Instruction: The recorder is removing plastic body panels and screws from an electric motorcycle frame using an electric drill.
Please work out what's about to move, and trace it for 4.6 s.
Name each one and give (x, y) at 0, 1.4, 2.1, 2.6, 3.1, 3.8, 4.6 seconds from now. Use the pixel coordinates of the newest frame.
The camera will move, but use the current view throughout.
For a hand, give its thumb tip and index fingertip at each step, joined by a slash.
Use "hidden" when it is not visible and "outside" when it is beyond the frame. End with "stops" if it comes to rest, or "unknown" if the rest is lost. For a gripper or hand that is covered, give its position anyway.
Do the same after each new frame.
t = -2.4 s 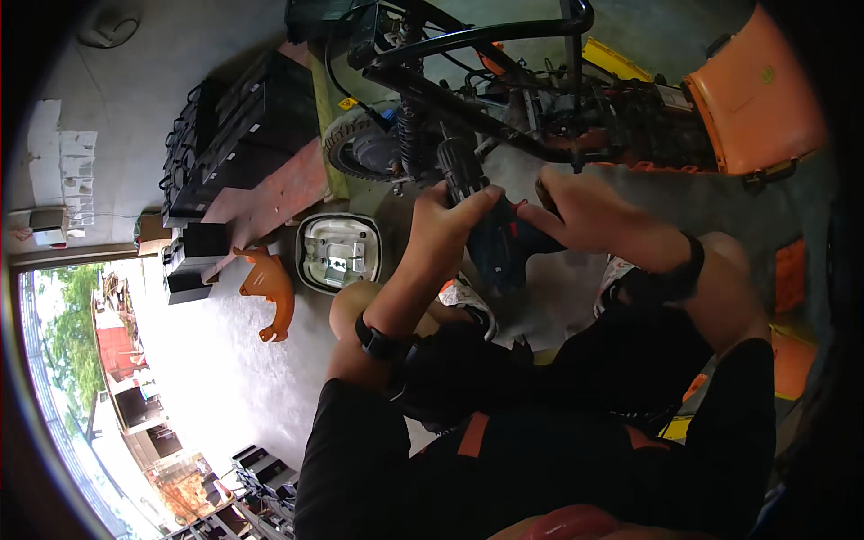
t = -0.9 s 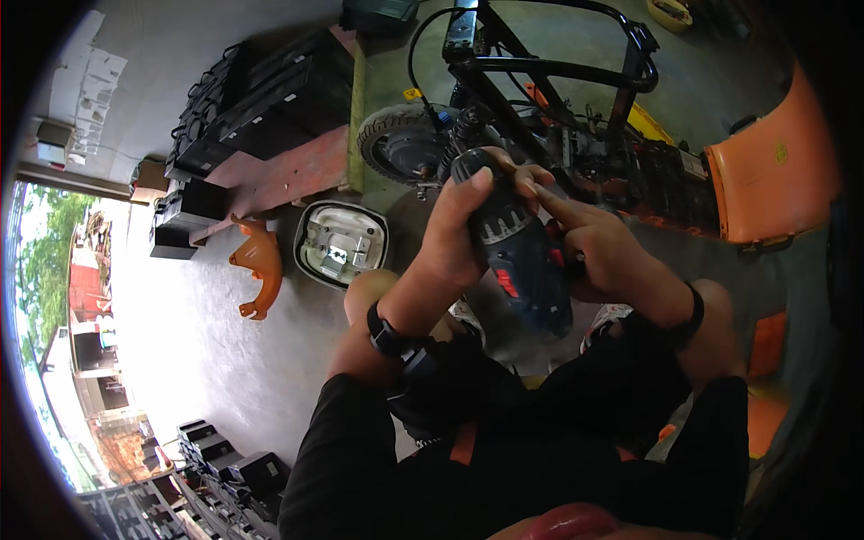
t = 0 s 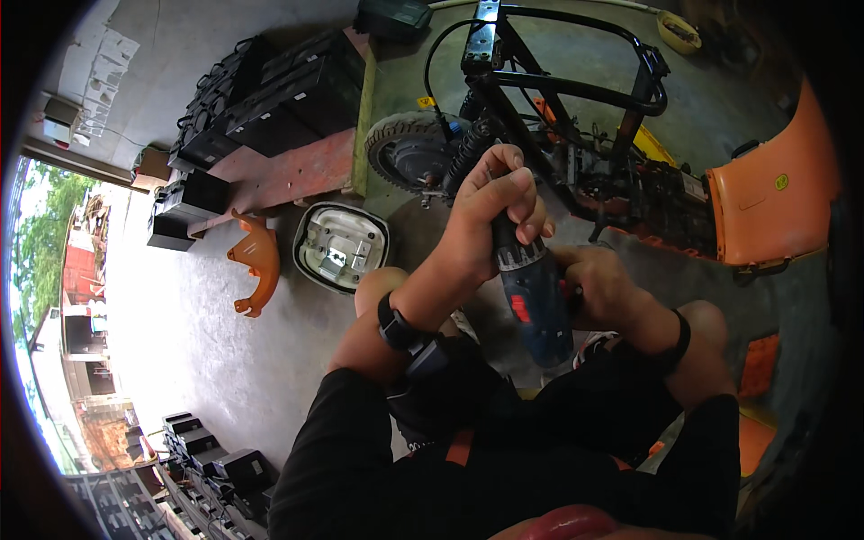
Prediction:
blue cordless drill: (535, 294) (555, 295) (510, 242) (529, 235) (535, 229) (537, 234) (518, 234)
silver screwdriver bit: hidden hidden hidden hidden (556, 210) (559, 207) (531, 183)
left hand: (517, 168)/(515, 167) (529, 289)/(521, 289) (463, 150)/(500, 150) (553, 247)/(543, 208) (552, 246)/(545, 211) (556, 249)/(545, 214) (541, 230)/(528, 205)
right hand: (550, 301)/(558, 281) (576, 286)/(581, 278) (531, 252)/(542, 226) (606, 159)/(592, 192) (563, 205)/(565, 198) (572, 187)/(562, 186) (568, 190)/(566, 183)

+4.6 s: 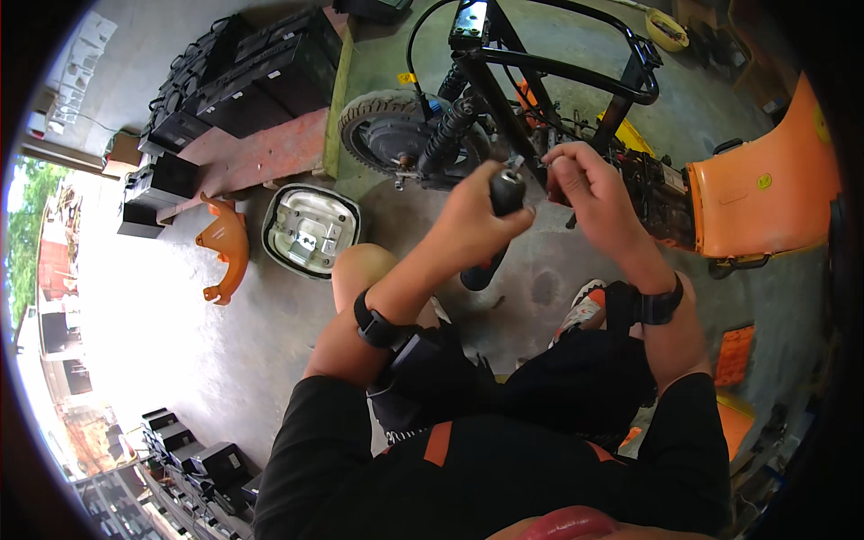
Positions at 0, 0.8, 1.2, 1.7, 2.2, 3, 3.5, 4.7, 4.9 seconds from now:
blue cordless drill: (499, 216) (484, 227) (488, 228) stops
silver screwdriver bit: (514, 165) (439, 135) (445, 137) (448, 140) (450, 140) (443, 146) (442, 142) (439, 133) (443, 133)
left hand: (524, 213)/(510, 187) (492, 181)/(486, 157) (499, 186)/(492, 160) (501, 190)/(492, 164) (501, 192)/(494, 166) (493, 184)/(490, 170) (490, 176)/(487, 165) (472, 163)/(477, 160) (475, 160)/(477, 160)
right hand: (554, 172)/(552, 166) (508, 232)/(497, 196) (516, 230)/(503, 197) (515, 232)/(504, 202) (514, 233)/(502, 202) (515, 233)/(502, 204) (512, 233)/(499, 200) (499, 245)/(500, 218) (497, 248)/(497, 217)

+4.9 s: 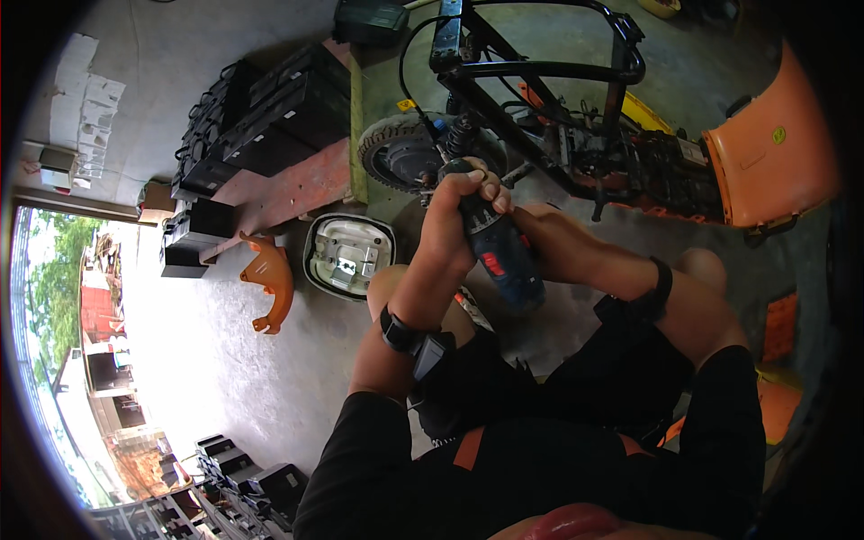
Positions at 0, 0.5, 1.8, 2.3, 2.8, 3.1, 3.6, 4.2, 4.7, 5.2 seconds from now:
blue cordless drill: (498, 243) (500, 236) (508, 246) (513, 218) (533, 203) stops
silver screwdriver bit: (443, 154) hidden (451, 168) (441, 172) (431, 175) (424, 177) (432, 164) (426, 163) stops
left hand: (474, 176)/(477, 174) (448, 162)/(454, 175) (497, 194)/(490, 182) (450, 151)/(462, 165) (454, 150)/(472, 154) (480, 164)/(470, 152) (489, 157)/(476, 149) (486, 155)/(474, 149) (478, 154)/(470, 152) (475, 152)/(474, 154)
right hand: (515, 253)/(509, 224) (523, 246)/(500, 190) (536, 248)/(524, 222) (527, 237)/(521, 201) (524, 237)/(512, 204) (565, 227)/(514, 202) (571, 219)/(517, 213) (566, 221)/(515, 215) stops

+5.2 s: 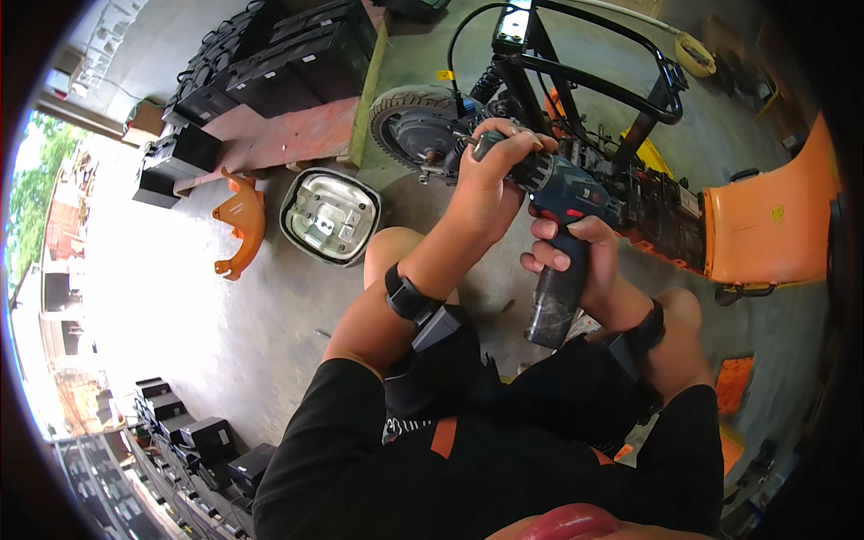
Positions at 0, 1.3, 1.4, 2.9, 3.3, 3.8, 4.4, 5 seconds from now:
blue cordless drill: (563, 200) (695, 273) (679, 281) (603, 283) (586, 282) (565, 270) stops
silver screwdriver bit: (463, 138) (630, 185) (626, 192) hidden hidden hidden hidden hidden
left hand: (520, 137)/(516, 138) (630, 226)/(646, 210) (637, 232)/(645, 218) (573, 240)/(583, 249) (568, 227)/(563, 213) (575, 213)/(579, 217) (577, 207)/(585, 206) (571, 208)/(579, 207)
right hand: (582, 226)/(539, 209) (711, 298)/(670, 259) (695, 296)/(655, 271) (617, 302)/(619, 275) (599, 291)/(603, 271) (575, 277)/(582, 255) stops

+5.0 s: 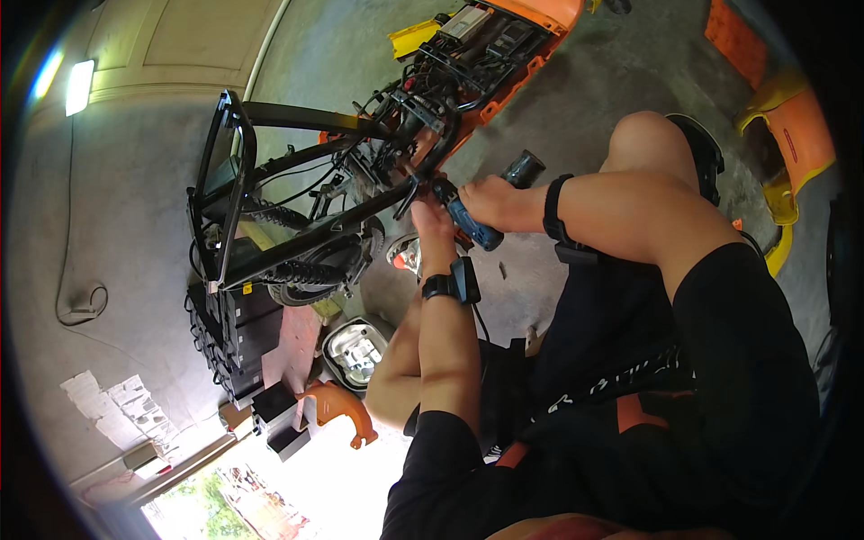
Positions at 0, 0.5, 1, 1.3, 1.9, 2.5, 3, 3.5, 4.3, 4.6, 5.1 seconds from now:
blue cordless drill: (471, 217) (472, 217) (463, 221) (461, 221) (470, 218) (473, 218) (503, 210) (539, 150) stops
left hand: (419, 182)/(424, 169) (423, 180)/(427, 169) (419, 183)/(426, 174) (420, 182)/(429, 175) (425, 180)/(430, 171) (428, 177)/(432, 170) (449, 188)/(454, 184) (502, 212)/(506, 210) (496, 229)/(500, 226) (496, 229)/(499, 226) (503, 191)/(512, 187)
right hand: (483, 209)/(469, 195) (482, 210)/(471, 195) (485, 214)/(463, 186) (482, 217)/(466, 191) (485, 213)/(468, 188) (489, 215)/(475, 195) (527, 209)/(507, 186) (567, 147)/(537, 122) (561, 153)/(529, 128) stops

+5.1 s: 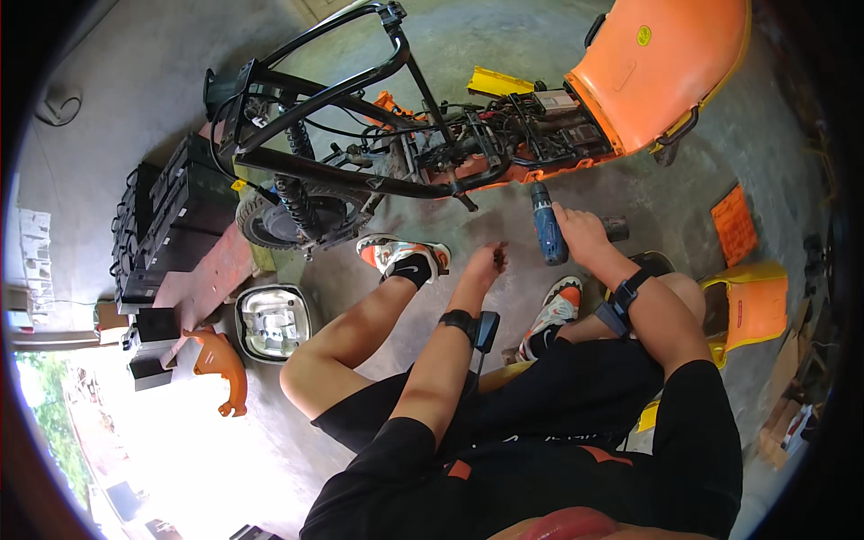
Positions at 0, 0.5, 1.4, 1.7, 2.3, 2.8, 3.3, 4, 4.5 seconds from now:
blue cordless drill: (549, 228) (551, 231) (600, 217) (608, 203) stops
left hand: (498, 243)/(507, 244) (526, 183)/(534, 186) (497, 247)/(501, 249) (444, 283)/(449, 285) (459, 285)/(462, 288) (464, 270)/(471, 269) (539, 206)/(546, 203) (594, 175)/(596, 185) (593, 179)/(592, 189)
right hand: (570, 233)/(560, 204) (572, 237)/(562, 207) (591, 214)/(593, 202) (607, 186)/(599, 185) (604, 189)/(597, 183) (613, 192)/(606, 191) (620, 197)/(616, 194) stops

